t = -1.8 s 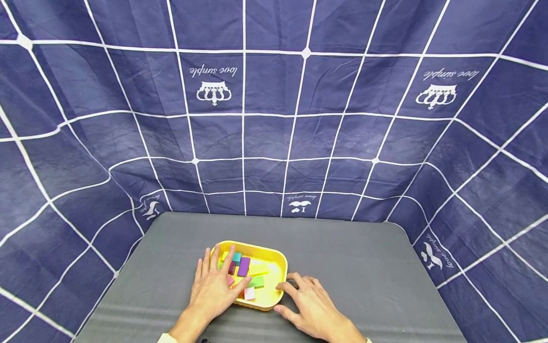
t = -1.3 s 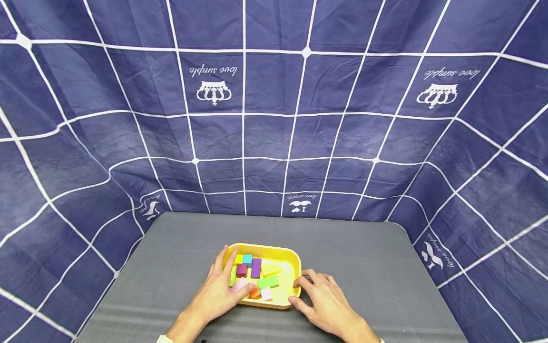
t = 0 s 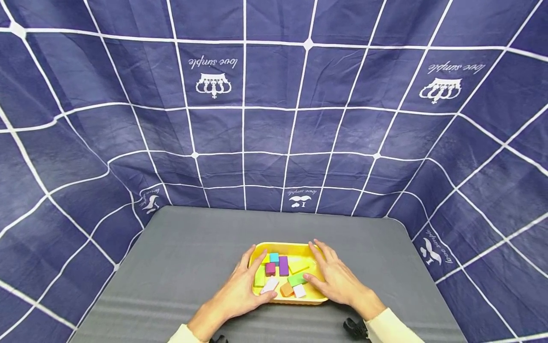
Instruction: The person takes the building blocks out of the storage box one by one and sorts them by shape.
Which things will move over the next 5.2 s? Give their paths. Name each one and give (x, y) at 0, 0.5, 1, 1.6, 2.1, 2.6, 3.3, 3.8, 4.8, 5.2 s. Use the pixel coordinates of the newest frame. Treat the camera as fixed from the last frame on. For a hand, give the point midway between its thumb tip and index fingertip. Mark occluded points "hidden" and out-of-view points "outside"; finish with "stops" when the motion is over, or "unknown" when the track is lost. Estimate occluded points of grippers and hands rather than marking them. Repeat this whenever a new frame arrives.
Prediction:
light pink cube: (299, 291) (299, 291) (299, 291) (299, 290) (297, 291) (296, 284) (273, 266) (249, 244) (233, 252) (234, 252)
left hand: (268, 277) (275, 276) (294, 288) (298, 299) (295, 299) (295, 293) (271, 270) (247, 249) (231, 256) (237, 249)

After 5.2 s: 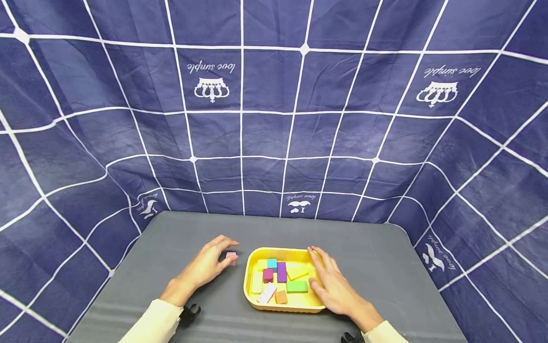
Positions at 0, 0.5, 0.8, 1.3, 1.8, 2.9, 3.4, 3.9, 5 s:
teal cube: (272, 264) (272, 264) (272, 264) (272, 264) (277, 268) (278, 267) (272, 265) (260, 260) (228, 251)
left hand: (234, 255) (256, 255) (266, 259) (276, 267) (280, 277) (281, 273) (273, 269) (261, 265) (227, 254)

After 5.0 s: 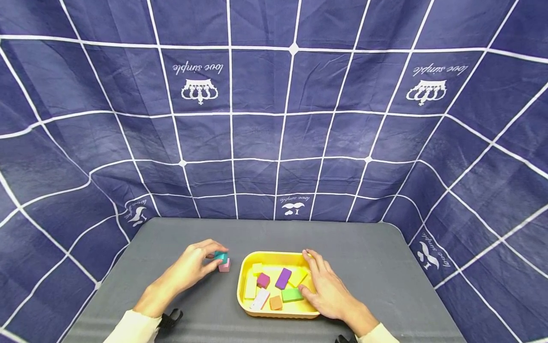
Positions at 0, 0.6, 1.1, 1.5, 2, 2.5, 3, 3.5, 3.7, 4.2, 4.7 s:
teal cube: (221, 257) (210, 260) stops
left hand: (220, 260) (209, 263) (206, 266) (209, 266) (210, 265) (214, 260) (230, 261) (249, 268) (257, 273) (269, 283) (266, 290)

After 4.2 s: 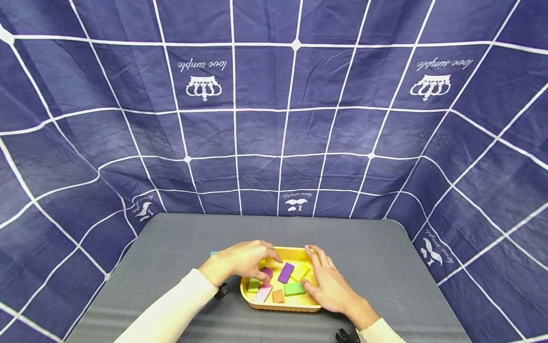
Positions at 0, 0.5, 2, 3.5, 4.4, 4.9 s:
magenta cube: (267, 274) (267, 275) (264, 269) (231, 261) (207, 254) (201, 254)
left hand: (272, 277) (269, 283) (266, 274) (233, 264) (205, 258) (199, 257)

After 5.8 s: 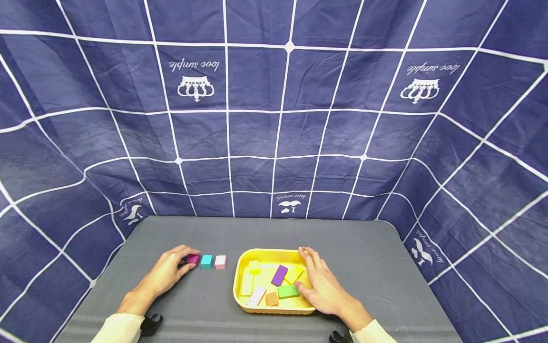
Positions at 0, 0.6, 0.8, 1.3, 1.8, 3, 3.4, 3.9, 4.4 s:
yellow cube: (254, 267) (254, 267) (254, 267) (254, 267) (254, 267) (254, 267) (254, 267) (260, 273) (264, 277)
left hand: (192, 263) (192, 262) (191, 261) (193, 253) (210, 253) (258, 272) (258, 280) (264, 282) (261, 287)

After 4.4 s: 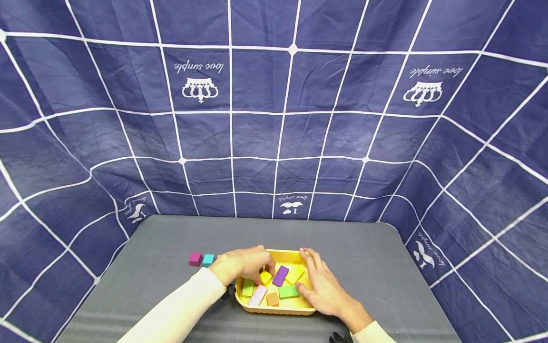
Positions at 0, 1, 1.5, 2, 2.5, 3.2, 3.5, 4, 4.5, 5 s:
yellow cube: (265, 277) (267, 276) (267, 274) (263, 271) (260, 270) (251, 267) (244, 265) (231, 262) (218, 263) (205, 261)
left hand: (262, 287) (266, 283) (265, 280) (263, 276) (260, 275) (250, 271) (243, 270) (230, 266) (216, 266) (202, 265)

